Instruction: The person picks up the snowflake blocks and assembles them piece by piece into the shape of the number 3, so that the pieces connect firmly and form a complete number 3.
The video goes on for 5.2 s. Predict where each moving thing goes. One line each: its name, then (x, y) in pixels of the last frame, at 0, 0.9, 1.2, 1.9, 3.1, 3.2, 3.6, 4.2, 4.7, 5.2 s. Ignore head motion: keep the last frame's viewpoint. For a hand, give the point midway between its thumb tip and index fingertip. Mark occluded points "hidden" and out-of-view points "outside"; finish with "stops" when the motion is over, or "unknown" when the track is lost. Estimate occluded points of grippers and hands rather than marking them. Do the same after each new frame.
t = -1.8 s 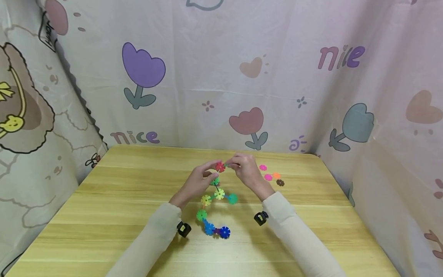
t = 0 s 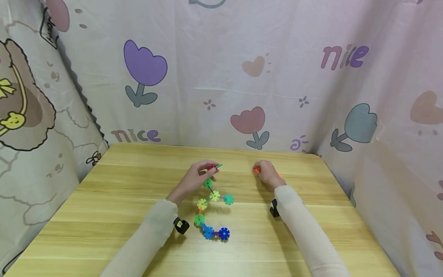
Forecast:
pink snowflake block: hidden (263, 172) (262, 173) (236, 164) (227, 166) (228, 165) (228, 167) (225, 170) (225, 170) (220, 167)
right hand: (252, 173) (259, 174) (257, 172) (230, 162) (221, 163) (222, 163) (221, 164) (219, 168) (219, 167) (236, 164)

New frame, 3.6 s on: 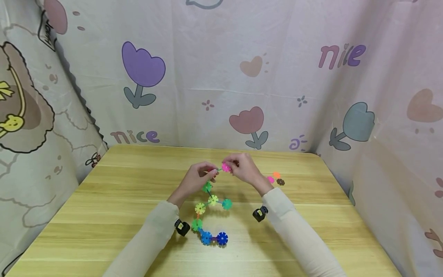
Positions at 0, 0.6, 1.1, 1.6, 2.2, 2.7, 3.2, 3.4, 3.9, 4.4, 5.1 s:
pink snowflake block: (226, 167) (224, 170) (224, 170) (219, 167) (214, 166) (212, 165) (212, 166) stops
pink snowflake block: (271, 180) (271, 180) (271, 180) (271, 180) (271, 180) (271, 180) (270, 179) (270, 180) (271, 179) (267, 178) (250, 168)
left hand: (213, 172) (214, 174) (214, 174) (210, 168) (208, 166) (206, 166) (206, 168) stops
right hand: (220, 164) (218, 168) (218, 167) (235, 164) (256, 170) (266, 178) (265, 181) (265, 182) (265, 181) (262, 176) (245, 168)

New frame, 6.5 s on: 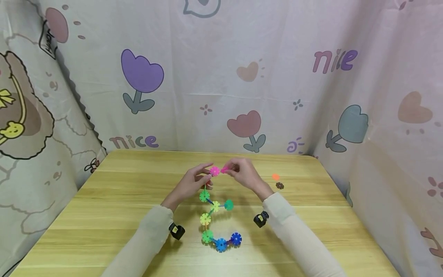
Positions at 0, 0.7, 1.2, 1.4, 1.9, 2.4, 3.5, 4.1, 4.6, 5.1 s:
right hand: (220, 172) (217, 173) (216, 174) (216, 175) (230, 168) (244, 170) (248, 179) (249, 181) (249, 179) (242, 173)

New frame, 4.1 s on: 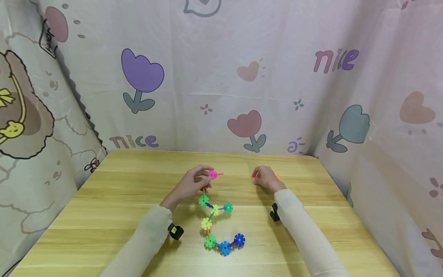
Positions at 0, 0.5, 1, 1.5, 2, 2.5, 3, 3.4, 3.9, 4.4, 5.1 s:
pink snowflake block: (219, 174) (219, 174) (220, 174) (220, 174) (221, 174) (221, 174) (220, 174) (219, 174) (218, 174) (212, 172) (210, 173)
orange snowflake block: (255, 179) (254, 180) (247, 174) (241, 173) (235, 172) (230, 173) (227, 174) (226, 173) (224, 173) (219, 172) (216, 172)
right hand: (250, 181) (249, 179) (242, 173) (234, 171) (228, 172) (223, 172) (221, 172) (220, 172) (218, 172) (233, 166) (269, 176)

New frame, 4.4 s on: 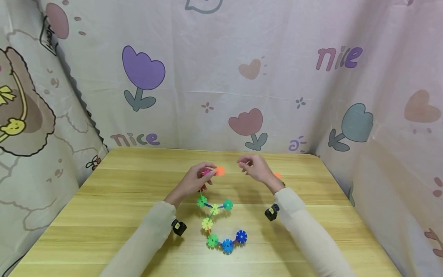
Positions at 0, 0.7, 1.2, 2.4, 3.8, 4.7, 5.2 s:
orange snowflake block: (278, 175) (277, 176) (276, 176) (262, 169) (238, 168) (229, 171) (228, 172)
right hand: (234, 165) (270, 174) (272, 178) (258, 170) (232, 170) (223, 173) (222, 175)

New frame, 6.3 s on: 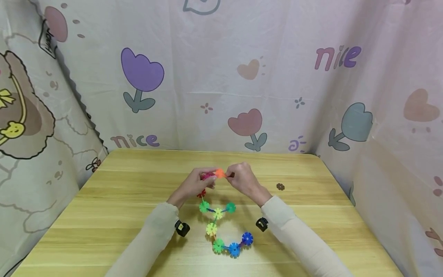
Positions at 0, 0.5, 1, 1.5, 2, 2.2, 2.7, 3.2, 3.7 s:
multicolored snowflake block assembly: (217, 214) (218, 202) (217, 203) (219, 208) (217, 210) (217, 210) (215, 211) (218, 212) (219, 213)
pink snowflake block: (206, 176) (205, 167) (205, 168) (205, 169) (204, 172) (204, 172) (201, 173) hidden hidden
orange snowflake block: (219, 173) (218, 164) (215, 165) (218, 168) (217, 169) (217, 169) (213, 170) (216, 171) (218, 172)
orange snowflake block: (226, 176) (225, 168) (225, 167) (224, 168) (224, 170) stops
left hand: (215, 175) (212, 162) (210, 162) (213, 168) (213, 169) (212, 169) (209, 169) (212, 171) (215, 173)

